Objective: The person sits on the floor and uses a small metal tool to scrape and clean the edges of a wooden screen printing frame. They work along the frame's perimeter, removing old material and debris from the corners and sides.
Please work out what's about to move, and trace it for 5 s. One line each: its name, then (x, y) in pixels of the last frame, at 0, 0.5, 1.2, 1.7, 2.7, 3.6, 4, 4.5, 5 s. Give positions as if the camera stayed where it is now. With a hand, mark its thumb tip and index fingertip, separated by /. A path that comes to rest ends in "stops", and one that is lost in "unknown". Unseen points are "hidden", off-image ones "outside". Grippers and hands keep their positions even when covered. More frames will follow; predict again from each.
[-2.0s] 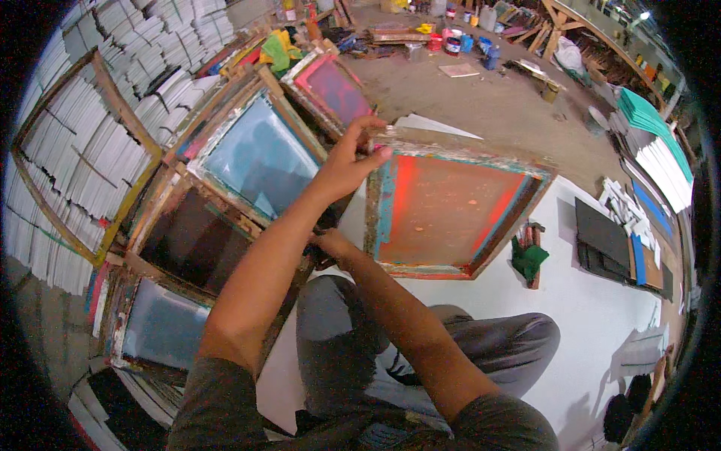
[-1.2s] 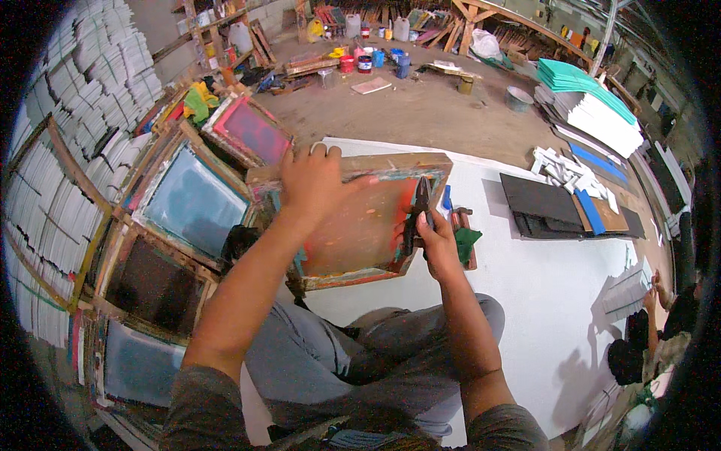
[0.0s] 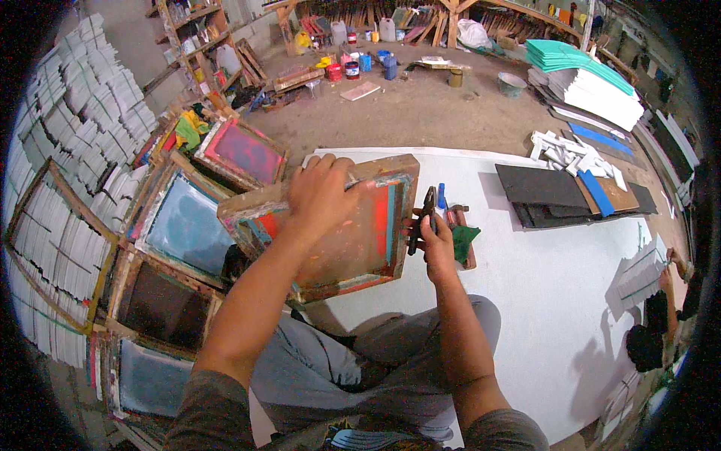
wooden screen frame with orange mesh: (332, 231) (347, 177) (360, 236) (379, 254) (366, 267) (384, 264) (396, 265) (398, 267) (407, 273)
black pliers: (425, 216) (450, 223) (456, 208) (460, 224) (446, 236) hidden hidden hidden hidden
small thin metal scraping tool: hidden hidden hidden hidden hidden hidden (480, 208) (397, 232) (361, 231)
left hand: (368, 184)/(345, 164) (278, 127)/(264, 126) (283, 233)/(285, 237) (320, 255)/(319, 259) (306, 277)/(295, 265) (336, 277)/(324, 266) (349, 279)/(340, 272) (353, 276)/(337, 264) (360, 283)/(344, 268)
right hand: (425, 216)/(416, 212) (454, 214)/(450, 211) (447, 213)/(453, 213) (451, 229)/(458, 231) (446, 237)/(455, 240) (465, 235)/(470, 225) (471, 212)/(476, 216) (400, 242)/(407, 239) (370, 239)/(372, 232)

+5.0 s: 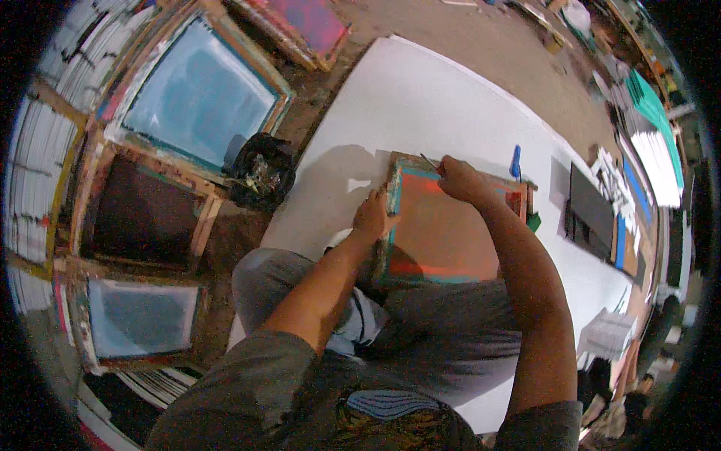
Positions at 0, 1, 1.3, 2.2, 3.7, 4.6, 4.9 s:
small thin metal scraping tool: (430, 162) (406, 175) (402, 173) (403, 174) (406, 170) (404, 170) (399, 173)
left hand: (398, 215)/(383, 189) (381, 200)/(374, 181) (384, 198)/(379, 178) stops
right hand: (439, 178)/(441, 168) (414, 196)/(410, 180) (410, 192)/(407, 176) (410, 191)/(408, 176) (417, 186)/(413, 173) (412, 184)/(404, 169) (410, 185)/(405, 172)

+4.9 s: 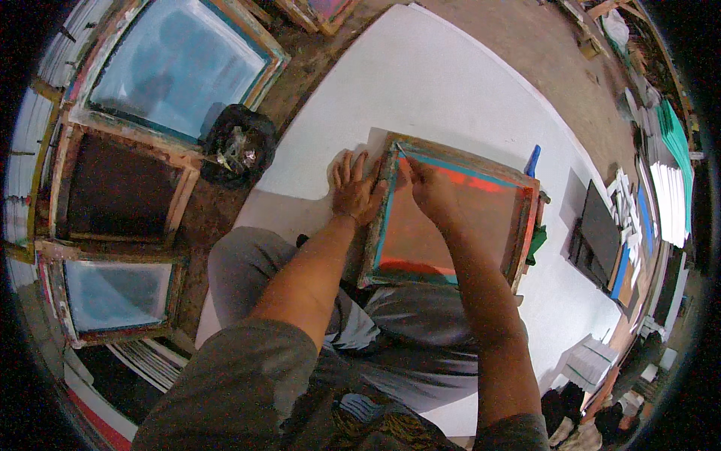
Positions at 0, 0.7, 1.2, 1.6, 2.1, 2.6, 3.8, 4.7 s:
left hand: (383, 183)/(378, 158) (391, 185)/(387, 159) (387, 184)/(384, 159) (386, 185)/(382, 160) (387, 184)/(383, 160) (399, 195)/(383, 158) (397, 206)/(391, 160) (397, 202)/(390, 160)
right hand: (414, 175)/(411, 159) (427, 174)/(424, 168) (425, 174)/(424, 162) (422, 172)/(426, 165) (423, 173)/(429, 163) (419, 187)/(416, 170) stops

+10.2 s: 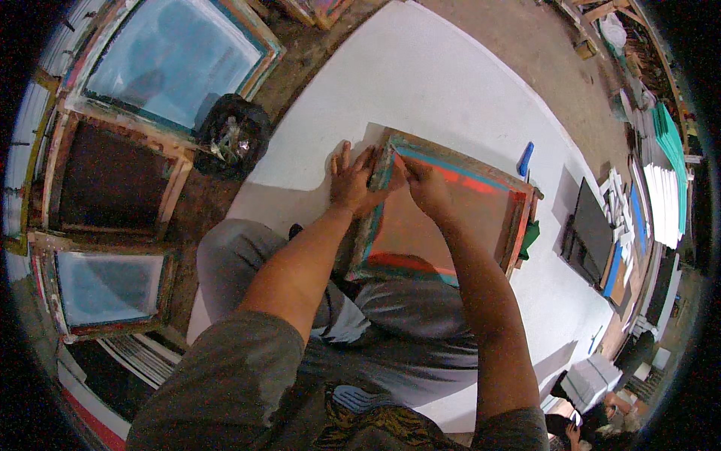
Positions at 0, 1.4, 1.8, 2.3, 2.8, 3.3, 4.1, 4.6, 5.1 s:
left hand: (384, 190)/(375, 150) (379, 193)/(373, 154) (385, 190)/(376, 154) (384, 191)/(376, 155) (385, 191)/(379, 155) (382, 189)/(371, 161) (381, 200)/(368, 173) stops
right hand: (409, 175)/(403, 158) (400, 161)/(403, 159) (408, 166)/(414, 161) (408, 179)/(404, 164) (407, 178)/(401, 163) (407, 181)/(397, 162) (409, 178)/(402, 160) stops

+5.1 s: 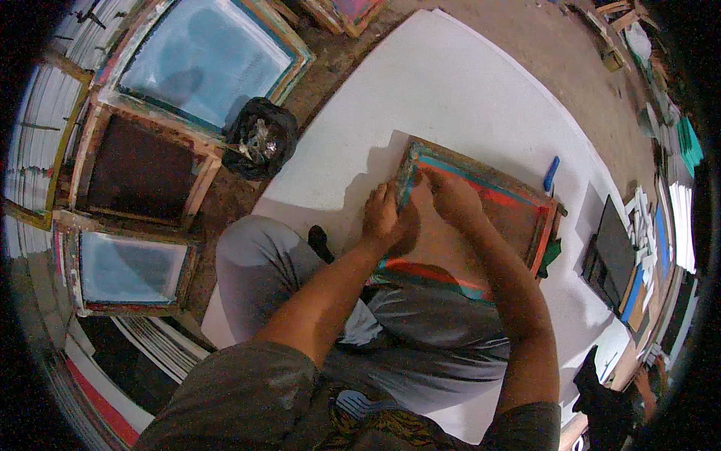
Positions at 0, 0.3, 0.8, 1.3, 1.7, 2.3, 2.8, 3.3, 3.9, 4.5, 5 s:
small thin metal scraping tool: (420, 168) (422, 169) (420, 171) (418, 169) (423, 172) (421, 169) (419, 169) (418, 176) stops
right hand: (430, 184)/(419, 164) (432, 190)/(429, 172) (431, 188)/(426, 172) (432, 189)/(426, 170) (430, 188)/(426, 171) (436, 192)/(427, 167) (424, 183)/(420, 161) (429, 195)/(424, 177) (427, 197)/(422, 180) (417, 204)/(417, 188) (427, 195)/(421, 176)

